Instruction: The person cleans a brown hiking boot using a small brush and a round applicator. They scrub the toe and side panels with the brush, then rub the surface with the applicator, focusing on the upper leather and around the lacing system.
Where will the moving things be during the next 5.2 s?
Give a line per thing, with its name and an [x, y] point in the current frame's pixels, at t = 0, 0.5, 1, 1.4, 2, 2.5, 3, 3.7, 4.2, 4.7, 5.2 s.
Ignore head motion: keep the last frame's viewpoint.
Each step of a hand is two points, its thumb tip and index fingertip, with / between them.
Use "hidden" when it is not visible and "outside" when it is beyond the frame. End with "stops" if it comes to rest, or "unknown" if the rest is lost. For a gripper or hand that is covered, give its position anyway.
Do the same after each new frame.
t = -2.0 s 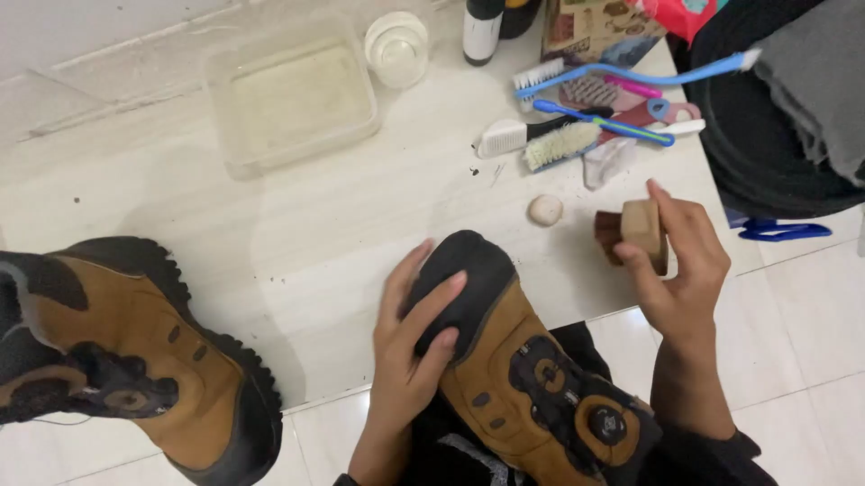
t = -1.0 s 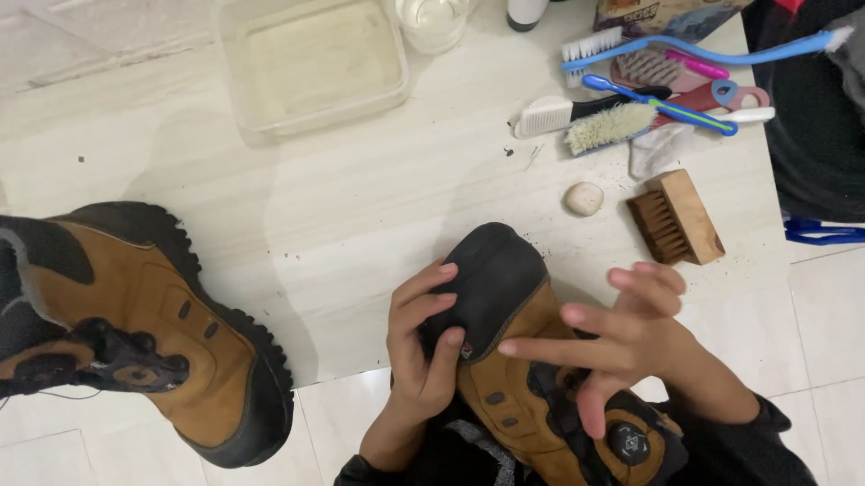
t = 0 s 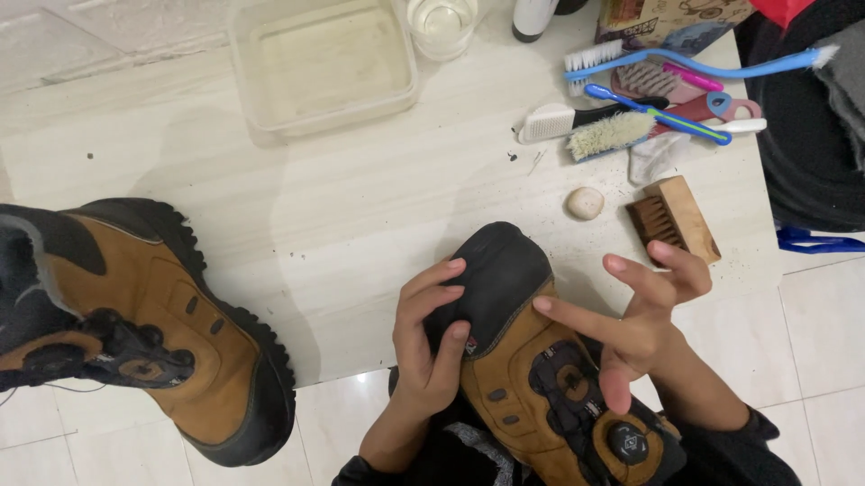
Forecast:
black-handled brush with white head: [570, 117] [570, 117] [570, 117] [570, 117] [570, 123] [623, 282] [611, 292] [604, 295] [594, 317] [594, 302] [601, 292]
left hand: [457, 320]/[459, 292] [456, 321]/[458, 293] [495, 332]/[469, 293] [511, 316]/[478, 288] [492, 312]/[477, 289] [488, 314]/[482, 274] [488, 314]/[485, 274] [493, 311]/[490, 271] stops
right hand: [617, 425]/[542, 305] [581, 444]/[523, 324] [625, 427]/[555, 309] [684, 140]/[672, 116] [568, 138]/[575, 120] [585, 301]/[575, 297] [560, 312]/[557, 307] [563, 322]/[546, 315] [547, 360]/[522, 344] [540, 333]/[528, 330] [548, 324]/[537, 319]

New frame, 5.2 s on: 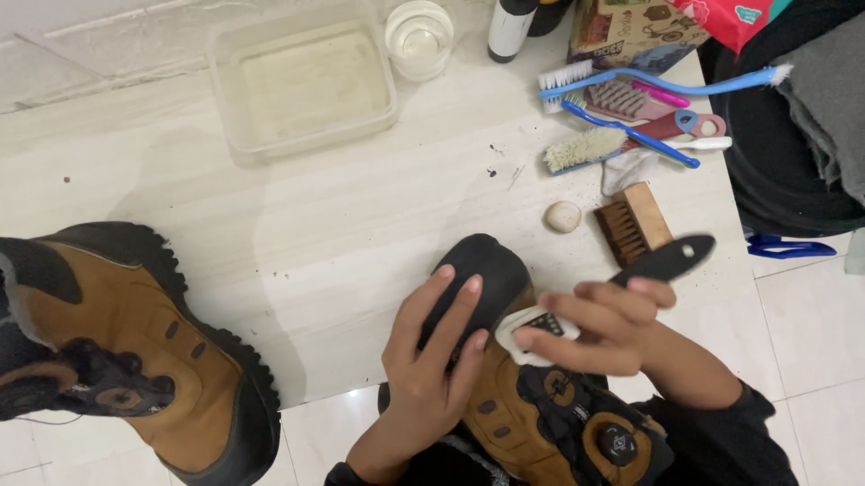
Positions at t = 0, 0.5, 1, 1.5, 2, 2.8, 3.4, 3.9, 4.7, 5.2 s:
black-handled brush with white head: [578, 306] [572, 311] [574, 296] [556, 323] [580, 275] [589, 266] [560, 296] [541, 319] [553, 303] [561, 338]
left hand: [476, 328]/[472, 286] [468, 330]/[466, 288] [471, 332]/[470, 291] [470, 334]/[468, 292] [468, 332]/[468, 289] [469, 335]/[469, 292] [535, 360]/[503, 302] [501, 330]/[512, 340] [479, 336]/[495, 342] [546, 342]/[549, 310]
right hand: [528, 339]/[517, 335] [527, 347]/[507, 336] [511, 334]/[511, 331] [514, 347]/[489, 359] [520, 315]/[520, 307] [596, 281]/[562, 247] [568, 310]/[537, 263] [553, 330]/[523, 291] [567, 293]/[514, 296] [561, 320]/[517, 327]

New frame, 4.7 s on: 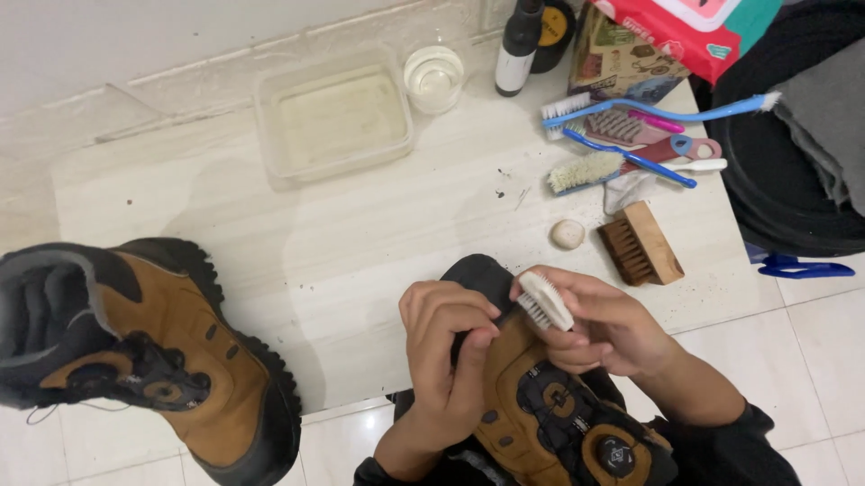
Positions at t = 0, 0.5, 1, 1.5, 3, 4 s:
black-handled brush with white head: [550, 306] [555, 336] [543, 367] [535, 361] [534, 345] [580, 303]
left hand: [477, 327]/[494, 336] [540, 336]/[542, 308] [490, 342]/[530, 344] [564, 350]/[555, 345] [495, 338]/[502, 346] [477, 337]/[480, 272]
right hand: [563, 297]/[516, 302] [559, 322]/[519, 330] [541, 345]/[513, 369] [539, 341]/[550, 367] [543, 360]/[520, 324] [576, 351]/[547, 309]

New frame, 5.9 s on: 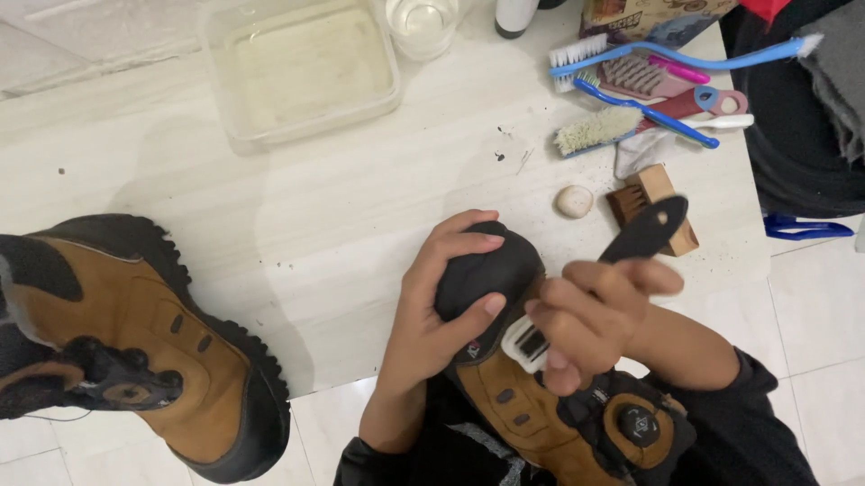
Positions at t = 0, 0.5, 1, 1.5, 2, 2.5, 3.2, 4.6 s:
black-handled brush with white head: [573, 297] [605, 253] [571, 289] [568, 298] [596, 249] [547, 290] [600, 264] [605, 247]
left hand: [500, 291]/[496, 247] [497, 290]/[493, 247] [490, 296]/[485, 244] [493, 299]/[486, 247] [485, 302]/[479, 249] [478, 304]/[472, 247] [468, 297]/[465, 238] [488, 291]/[480, 232]
right hand: [624, 321]/[608, 307] [624, 283]/[604, 259] [558, 355]/[552, 311] [559, 350]/[550, 306] [545, 374]/[534, 317] [542, 362]/[536, 309] [622, 277]/[561, 262] [572, 297]/[575, 253]

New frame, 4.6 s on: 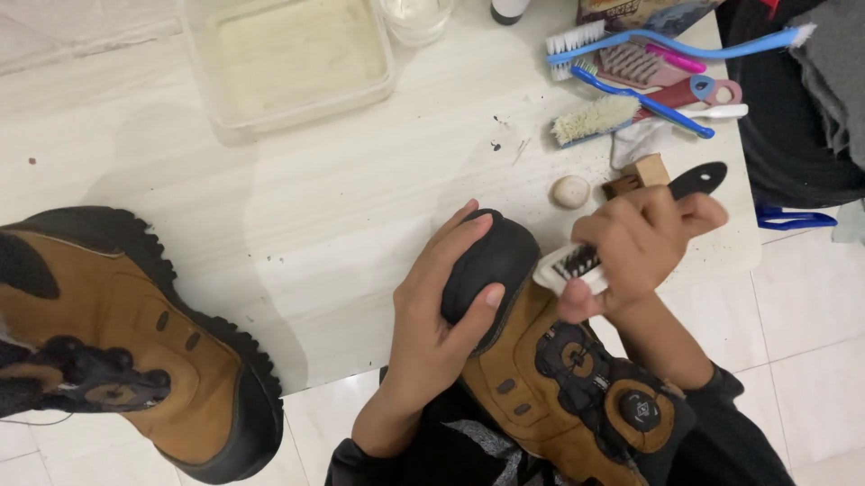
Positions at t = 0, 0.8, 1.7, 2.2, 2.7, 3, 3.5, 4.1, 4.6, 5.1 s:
brown hiking boot with black toe cap: [554, 351] [551, 357] [553, 358] [556, 368] [550, 376] stops
black-handled brush with white head: [611, 239] [579, 284] [580, 281] [632, 214] [558, 260] [531, 271] [536, 270] [536, 302] [551, 291] [562, 256]
left hand: [494, 284]/[485, 224] [491, 287]/[481, 226] [488, 287]/[481, 227] [494, 301]/[490, 235] [551, 337]/[512, 288] [541, 313]/[507, 331] [541, 338]/[523, 296] [561, 338]/[556, 329] [460, 362]/[537, 315] [573, 329]/[576, 273]
right hand: [579, 290]/[578, 245] [549, 356]/[548, 281] [547, 351]/[554, 281] [651, 243]/[606, 218] [587, 235]/[551, 224] [560, 257]/[532, 238] [560, 251]/[528, 241] [539, 255]/[504, 275] [537, 238]/[510, 253] [546, 212]/[525, 237]

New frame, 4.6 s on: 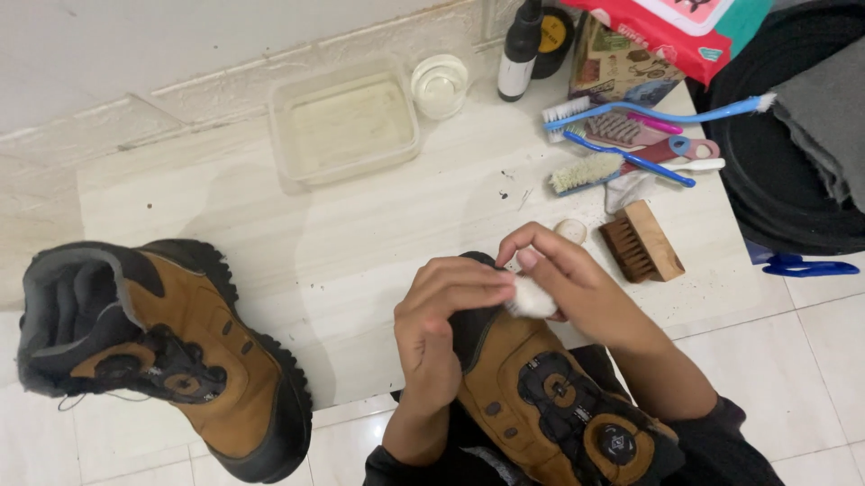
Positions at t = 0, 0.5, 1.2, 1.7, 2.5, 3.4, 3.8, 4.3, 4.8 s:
brown hiking boot with black toe cap: [538, 377] [538, 377] [538, 377] [537, 378] [547, 374] [545, 365] [544, 366] [546, 364] [569, 350]
black-handled brush with white head: [534, 297] [550, 275] [676, 159] [661, 157] stops
small round cream applicator: [570, 232] [570, 232] [570, 232] [570, 232] [565, 268] [535, 313] [530, 325] [531, 337] [580, 308]
left hand: [442, 317]/[508, 299] [540, 314]/[538, 269] [427, 342]/[413, 275] [467, 354]/[425, 293] [478, 342]/[439, 271] [481, 336]/[448, 273] [480, 336]/[447, 274] [483, 335]/[449, 273] [518, 322]/[515, 269]
right hand: [520, 252]/[501, 267] [527, 232]/[513, 254] [677, 188]/[690, 132] [655, 239]/[684, 216] [556, 291]/[562, 254] [511, 341]/[527, 315] [509, 348]/[526, 319] [510, 356]/[526, 331] [578, 336]/[586, 290]

